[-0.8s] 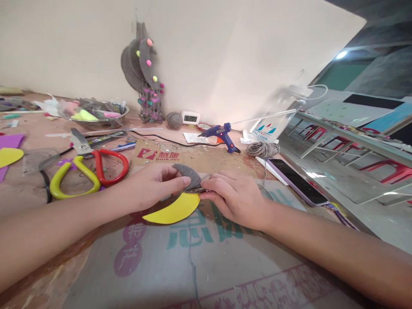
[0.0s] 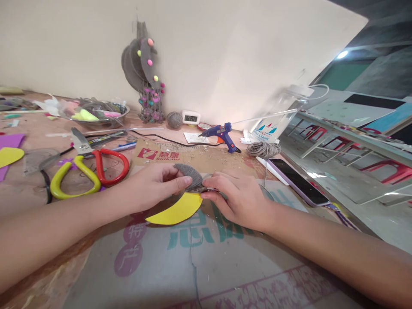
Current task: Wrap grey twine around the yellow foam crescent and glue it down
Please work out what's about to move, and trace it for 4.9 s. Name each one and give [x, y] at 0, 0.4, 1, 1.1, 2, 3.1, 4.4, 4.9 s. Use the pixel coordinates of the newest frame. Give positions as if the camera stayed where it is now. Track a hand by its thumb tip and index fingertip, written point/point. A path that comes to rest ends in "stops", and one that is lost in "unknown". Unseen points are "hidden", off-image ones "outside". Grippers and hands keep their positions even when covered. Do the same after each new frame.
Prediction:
yellow foam crescent partly wrapped in grey twine: [187, 196] [190, 188] [193, 190] [193, 189] [194, 188] [194, 194] [195, 188] [194, 191]
small pink thread snips: [202, 190] [219, 182] [218, 182] [219, 182] [217, 179] [208, 185] [223, 187] [219, 189]
left hand: [195, 180]/[181, 192] [192, 173]/[179, 187] [191, 185]/[185, 195] [191, 185]/[185, 196] [194, 176]/[184, 191] [188, 182]/[191, 187] [192, 178]/[184, 192] [191, 176]/[181, 190]
right hand: [206, 194]/[207, 189] [202, 186]/[205, 190] [202, 183]/[205, 193] [202, 183]/[206, 193] [203, 182]/[207, 192] [210, 191]/[206, 182] [202, 187]/[208, 196] [201, 190]/[207, 197]

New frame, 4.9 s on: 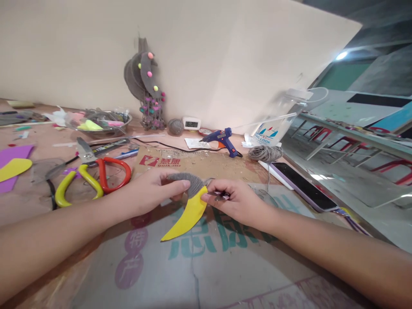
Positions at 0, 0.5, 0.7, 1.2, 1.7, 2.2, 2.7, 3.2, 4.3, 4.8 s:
yellow foam crescent partly wrapped in grey twine: [195, 198] [208, 183] [200, 185] [200, 188] [197, 193] [198, 192] [198, 193] [196, 192] [197, 189] [199, 183]
small pink thread snips: [220, 196] [231, 221] [207, 223] [221, 221] [221, 199] [222, 194] [220, 178] [206, 197] [211, 194] [229, 181]
left hand: [191, 183]/[182, 197] [190, 186]/[184, 194] [192, 189]/[192, 197] [192, 186]/[181, 200] [195, 194]/[192, 199] [192, 185]/[181, 200] [191, 184]/[179, 198] [191, 184]/[179, 198] [191, 183]/[179, 198] [192, 182]/[181, 195]
right hand: [202, 197]/[208, 204] [219, 197]/[224, 204] [209, 205]/[212, 209] [211, 200]/[209, 192] [209, 192]/[206, 196] [205, 193]/[205, 199] [209, 192]/[208, 177] [209, 199]/[206, 191] [213, 197]/[207, 186] [214, 181]/[212, 184]

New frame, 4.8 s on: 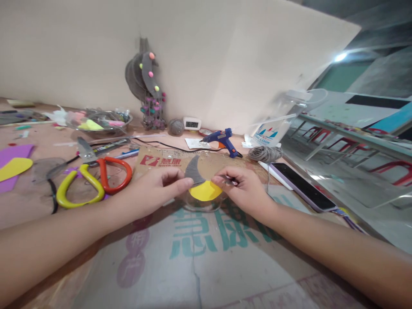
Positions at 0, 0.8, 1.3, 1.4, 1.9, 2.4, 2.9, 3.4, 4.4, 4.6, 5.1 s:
yellow foam crescent partly wrapped in grey twine: [200, 183] [198, 187] [197, 192] stops
small pink thread snips: [229, 181] [225, 183] [208, 190] [208, 192] [205, 195] [202, 195] [206, 197] [203, 197] [201, 197] [201, 197] [204, 196]
right hand: [215, 181]/[213, 184] [215, 183]/[214, 180] [209, 194]/[207, 188] [208, 194]/[207, 188] [206, 197]/[207, 190] [206, 198]/[207, 193] [209, 198]/[207, 194] [207, 198]/[206, 192] [208, 197]/[204, 195] [210, 196]/[205, 196] [207, 197]/[206, 192]

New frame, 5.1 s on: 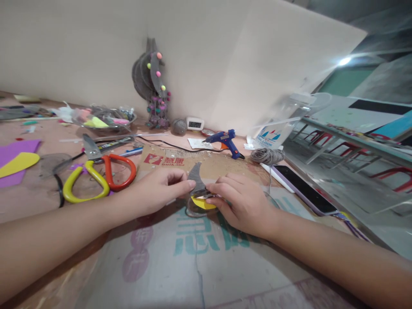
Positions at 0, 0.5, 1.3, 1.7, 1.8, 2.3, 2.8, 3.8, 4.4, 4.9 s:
yellow foam crescent partly wrapped in grey twine: [199, 191] [198, 191] [200, 187] [204, 184] [204, 184] [202, 191] [198, 190] [200, 193] [203, 185] [201, 189]
small pink thread snips: [207, 196] [204, 196] [221, 192] [226, 189] [226, 187] [225, 193] [211, 197] [219, 181] [227, 187] [226, 194]
right hand: [211, 197]/[209, 192] [208, 198]/[207, 192] [213, 198]/[211, 178] [222, 187]/[216, 188] [221, 186]/[217, 188] [222, 191]/[216, 194] [212, 199]/[208, 190] [215, 187]/[212, 177] [220, 185]/[215, 188] [220, 190]/[216, 194]

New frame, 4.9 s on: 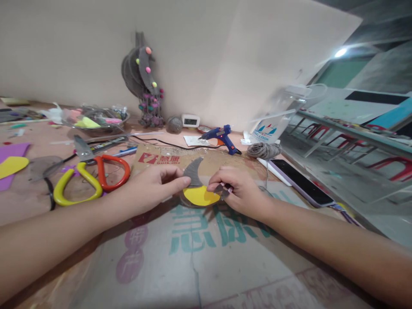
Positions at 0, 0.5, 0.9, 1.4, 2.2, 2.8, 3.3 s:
yellow foam crescent partly wrapped in grey twine: [196, 186] [197, 182] [197, 182] [196, 185] [175, 144] [176, 146] [186, 155]
small pink thread snips: [222, 190] [224, 185] [224, 185] [226, 183] [223, 159] stops
left hand: [191, 178]/[180, 191] [188, 170]/[183, 189] [190, 178]/[183, 190] [191, 177]/[184, 187] [168, 146]/[165, 155] [167, 147]/[165, 156] [175, 146]/[171, 157]
right hand: [216, 186]/[212, 191] [215, 182]/[212, 187] [213, 182]/[212, 186] [213, 177]/[213, 179] [215, 192]/[200, 177] [210, 190]/[203, 179] [218, 211]/[209, 208]

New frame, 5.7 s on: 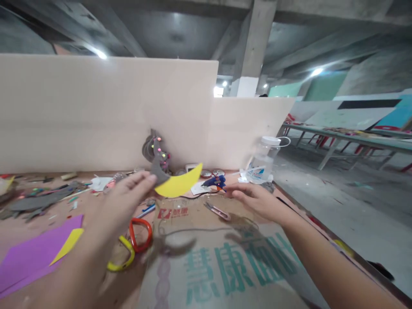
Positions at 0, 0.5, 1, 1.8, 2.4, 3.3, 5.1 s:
yellow foam crescent partly wrapped in grey twine: [173, 185] [197, 205] [179, 186] [183, 194] stops
blue hot glue gun: [216, 181] [216, 181] [216, 181] [233, 184] [216, 206] [217, 208] [220, 201]
left hand: [158, 178]/[158, 177] [185, 195]/[181, 205] [167, 180]/[161, 193] [174, 186]/[165, 196] [174, 188]/[166, 197] stops
right hand: [231, 193]/[222, 190] [216, 195]/[216, 205] [218, 189]/[219, 183] [222, 192]/[220, 197] [205, 216]/[213, 218] [206, 218]/[214, 217] [210, 209]/[215, 210]

